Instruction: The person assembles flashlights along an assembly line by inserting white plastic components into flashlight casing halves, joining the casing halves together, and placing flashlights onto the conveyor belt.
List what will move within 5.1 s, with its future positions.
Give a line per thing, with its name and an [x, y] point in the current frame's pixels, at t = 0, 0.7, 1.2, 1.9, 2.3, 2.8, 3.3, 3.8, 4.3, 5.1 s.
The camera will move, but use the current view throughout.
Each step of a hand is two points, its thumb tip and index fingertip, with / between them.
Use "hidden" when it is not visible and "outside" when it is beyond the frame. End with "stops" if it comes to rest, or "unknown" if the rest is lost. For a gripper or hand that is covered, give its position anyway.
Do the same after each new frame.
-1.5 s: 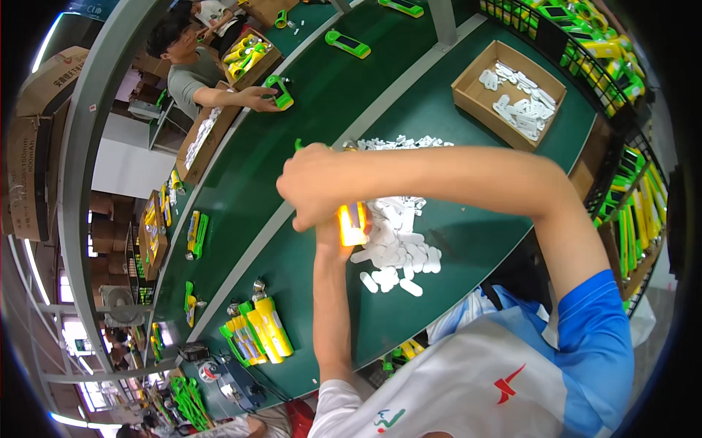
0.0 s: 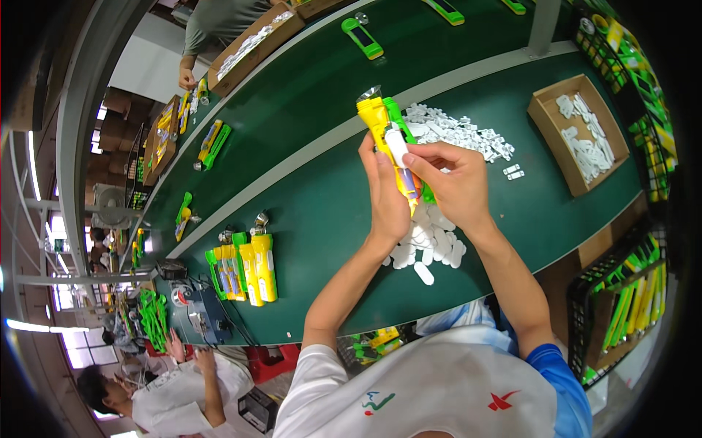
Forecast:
yellow and green flashlight casing: [397, 148] [397, 146] [391, 149] [385, 150] [382, 152] [379, 166] [381, 167] [381, 173] [379, 175] [373, 178]
white oval plastic piece: [397, 148] [397, 147] [380, 138] [369, 154] [374, 153] [372, 173] [380, 172] [379, 177] [368, 181] [359, 182]
left hand: [373, 151]/[381, 127] [397, 156]/[382, 128] [375, 145]/[388, 126] [362, 161]/[373, 139] [357, 160]/[367, 137] [329, 143]/[317, 117] [341, 142]/[321, 120] [336, 151]/[313, 134] [322, 153]/[305, 137] [313, 152]/[302, 136]
right hand: [408, 161]/[403, 149] [411, 162]/[408, 152] [423, 170]/[413, 159] [414, 165]/[410, 139] [396, 185]/[403, 149] [400, 200]/[406, 159] [406, 192]/[406, 159] [408, 187]/[403, 174] [404, 187]/[404, 186] [407, 196]/[395, 163]

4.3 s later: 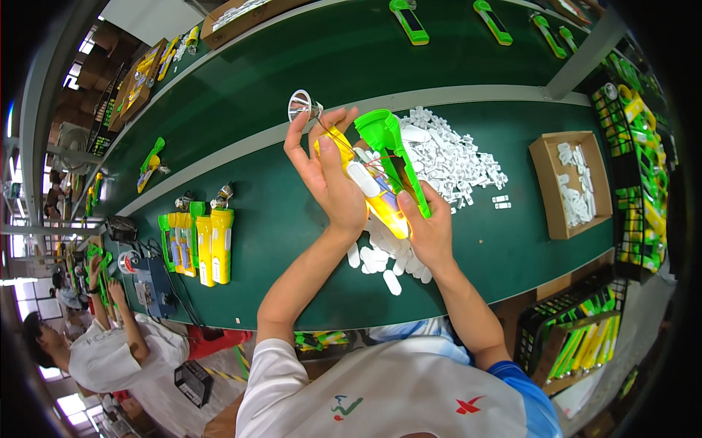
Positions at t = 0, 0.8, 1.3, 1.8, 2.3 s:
yellow and green flashlight casing: [376, 175] [371, 178] [370, 174] [369, 179] [388, 187]
white oval plastic piece: [363, 180] [354, 179] [369, 182] [367, 185] [376, 209]
left hand: [323, 138]/[306, 113] [313, 134]/[303, 112] [334, 141]/[312, 116] [330, 144]/[318, 111] [407, 189]/[338, 116]
right hand: [398, 194]/[395, 191] [401, 205]/[395, 167] [395, 205]/[395, 167] [385, 217]/[383, 177] [393, 225]/[407, 178]

